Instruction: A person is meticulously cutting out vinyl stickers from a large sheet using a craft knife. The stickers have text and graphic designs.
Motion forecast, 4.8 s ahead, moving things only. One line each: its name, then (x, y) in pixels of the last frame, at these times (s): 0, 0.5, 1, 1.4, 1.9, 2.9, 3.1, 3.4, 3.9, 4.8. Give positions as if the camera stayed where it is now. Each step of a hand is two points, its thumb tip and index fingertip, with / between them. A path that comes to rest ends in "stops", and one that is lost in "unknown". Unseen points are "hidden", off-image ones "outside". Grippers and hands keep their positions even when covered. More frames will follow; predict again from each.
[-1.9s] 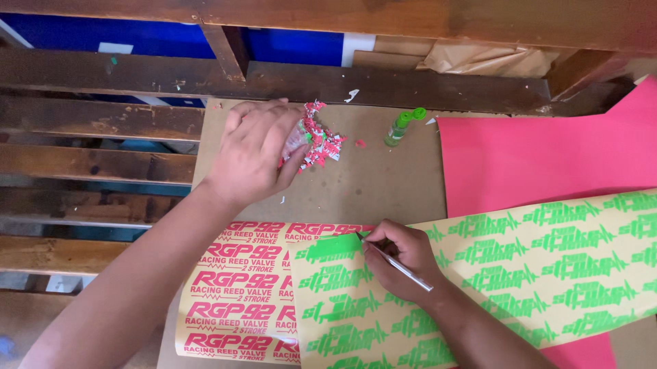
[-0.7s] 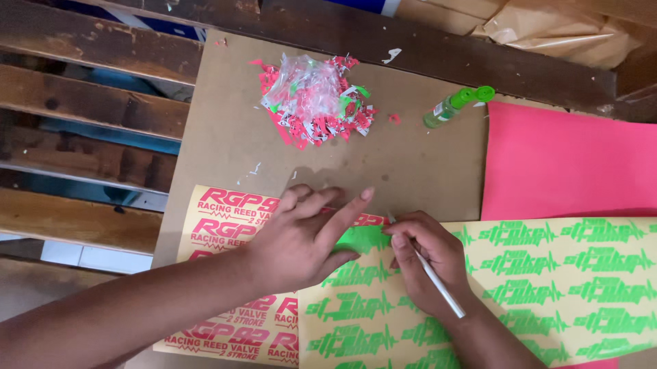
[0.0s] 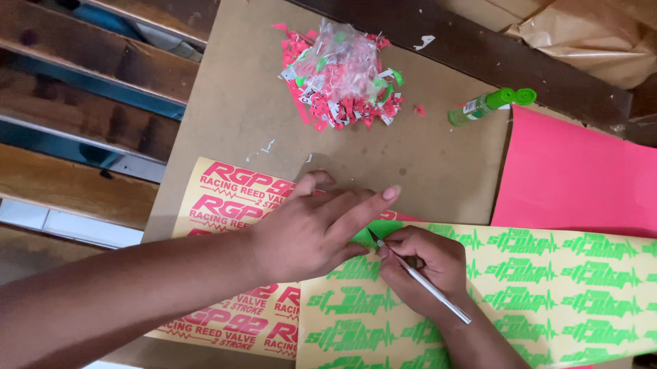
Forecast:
silver craft knife: (420, 277) (417, 271) (417, 271) (417, 269) (417, 271) (414, 275) (423, 278) (438, 276) (452, 271) (449, 256)
left hand: (369, 244)/(388, 195) (368, 244)/(389, 189) (369, 244)/(387, 188) (366, 247)/(386, 187) (370, 242)/(388, 191) (370, 244)/(389, 189) (368, 247)/(392, 186) (363, 246)/(397, 198) (346, 237)/(418, 190) (373, 231)/(405, 166)
right hand: (382, 251)/(391, 259) (384, 249)/(392, 262) (385, 250)/(401, 262) (387, 247)/(398, 259) (383, 247)/(399, 262) (382, 246)/(391, 255) (390, 247)/(397, 253) (407, 238)/(417, 247) (420, 224)/(427, 228) (431, 227)/(422, 215)

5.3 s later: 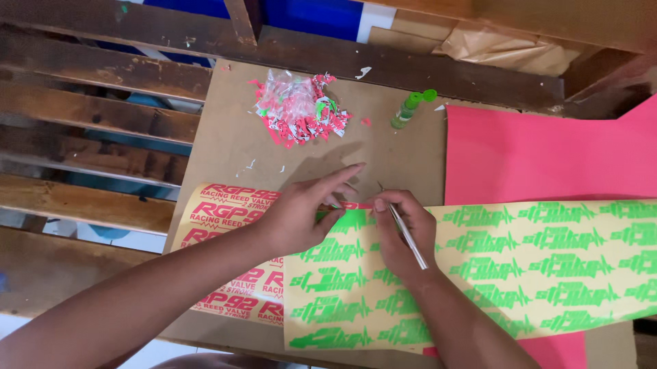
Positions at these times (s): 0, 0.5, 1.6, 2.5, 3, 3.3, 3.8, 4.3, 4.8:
silver craft knife: (403, 229) (413, 248) (406, 248) (398, 256) (400, 241) (391, 236) stops
left hand: (339, 212)/(359, 166) (345, 207)/(358, 163) (340, 203)/(355, 174) (340, 201)/(355, 174) (341, 211)/(358, 182) (350, 206)/(357, 174) (351, 210)/(357, 178) (352, 210)/(356, 177) (352, 216)/(356, 180)
right hand: (381, 198)/(372, 199) (379, 214)/(372, 214) (374, 228)/(375, 223) (374, 234)/(373, 235) (376, 207)/(362, 215) (354, 232)/(368, 212) stops

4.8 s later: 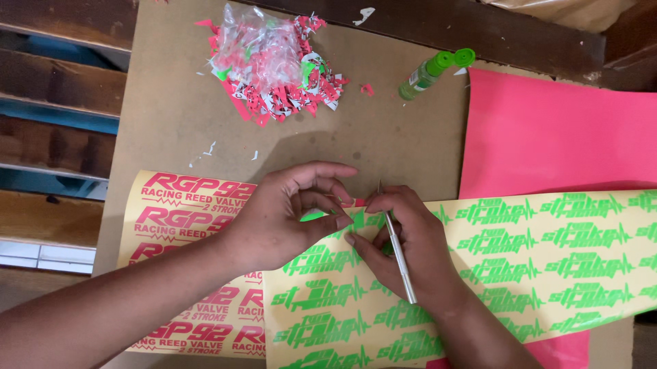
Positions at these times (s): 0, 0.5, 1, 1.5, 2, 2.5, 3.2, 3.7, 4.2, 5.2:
silver craft knife: (396, 246) (394, 249) (394, 251) (397, 250) (396, 250) (437, 251) (434, 249) (409, 244) (399, 246) (399, 246)
left hand: (349, 223)/(354, 174) (345, 225)/(354, 177) (345, 220)/(354, 180) (351, 225)/(361, 189) (347, 228)/(366, 185) (349, 221)/(363, 167) (350, 221)/(360, 162) (350, 222)/(358, 158) (348, 223)/(364, 161) (350, 217)/(364, 161)
right hand: (349, 237)/(369, 213) (349, 238)/(363, 213) (366, 223)/(361, 221) (368, 221)/(363, 222) (367, 220)/(364, 220) (403, 202)/(383, 200) (410, 200)/(380, 210) (384, 231)/(375, 213) (363, 224)/(359, 208) (361, 211)/(363, 201)

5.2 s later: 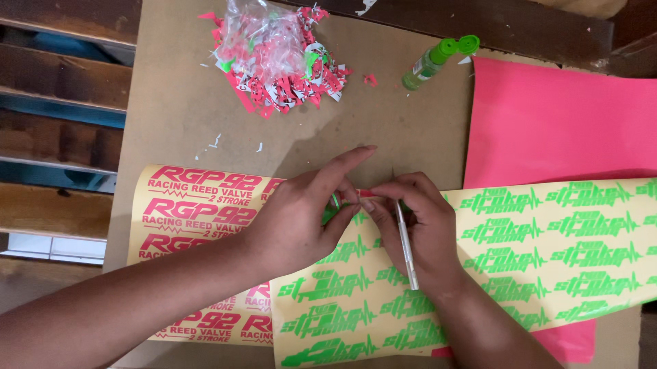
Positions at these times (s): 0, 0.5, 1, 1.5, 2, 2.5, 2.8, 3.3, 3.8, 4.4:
silver craft knife: (403, 234) (404, 234) (403, 239) (399, 233) (393, 230) (390, 227) (398, 227) (395, 225) (386, 240) (362, 260)
left hand: (354, 205)/(368, 149) (353, 209)/(369, 151) (345, 206)/(368, 150) (339, 209)/(368, 154) (335, 212)/(367, 165) (336, 226)/(368, 173) (323, 217)/(387, 190) (324, 215)/(377, 193) (319, 217)/(371, 188) (321, 216)/(370, 186)
right hand: (365, 200)/(367, 190) (364, 201)/(368, 193) (366, 213)/(367, 201) (369, 206)/(367, 199) (353, 214)/(366, 198) (356, 211)/(369, 196) (370, 205)/(378, 201) (358, 207)/(380, 202) (361, 213)/(368, 207) (361, 222)/(342, 215)

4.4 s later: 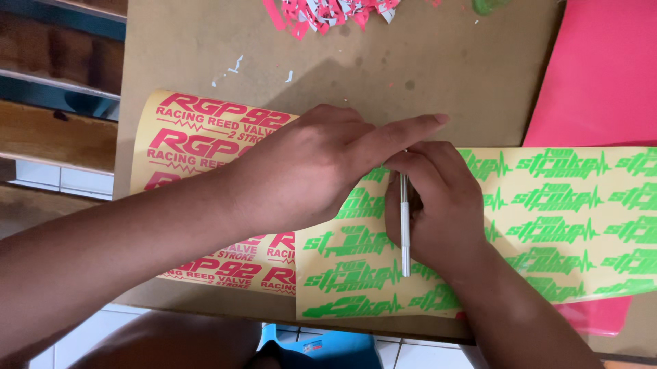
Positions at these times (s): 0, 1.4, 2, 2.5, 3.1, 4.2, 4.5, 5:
silver craft knife: (404, 213) (452, 195) (450, 204) (425, 197) (423, 196) (403, 200) (395, 201) (409, 202)
left hand: (361, 160)/(435, 123) (381, 152)/(356, 171) (378, 146)/(358, 164) (372, 142)/(356, 159) (365, 136)/(347, 156) (355, 123)/(343, 141) (340, 120)/(335, 139) (328, 119)/(321, 141)
right hand: (406, 171)/(386, 160) (435, 144)/(405, 152) (412, 163)/(416, 153) (392, 166)/(392, 158) (384, 166)/(390, 157) (376, 169)/(381, 153) (375, 168)/(376, 156) (366, 178)/(381, 157)

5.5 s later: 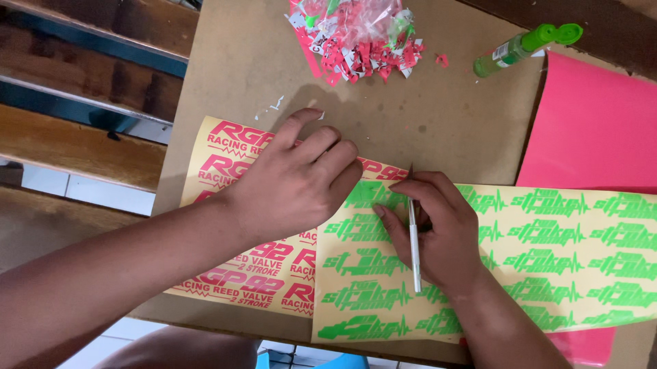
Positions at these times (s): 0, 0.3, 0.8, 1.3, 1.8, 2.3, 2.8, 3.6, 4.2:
small green vinyl scrap: hidden hidden hidden hidden hidden (378, 90) (407, 28) hidden hidden
left hand: (347, 156)/(339, 171) (345, 156)/(336, 171) (344, 155)/(338, 166) (340, 156)/(336, 165) (341, 155)/(340, 164) (370, 125)/(379, 103) (392, 72)/(390, 69) (384, 62)/(449, 20) (404, 12)/(462, 3)

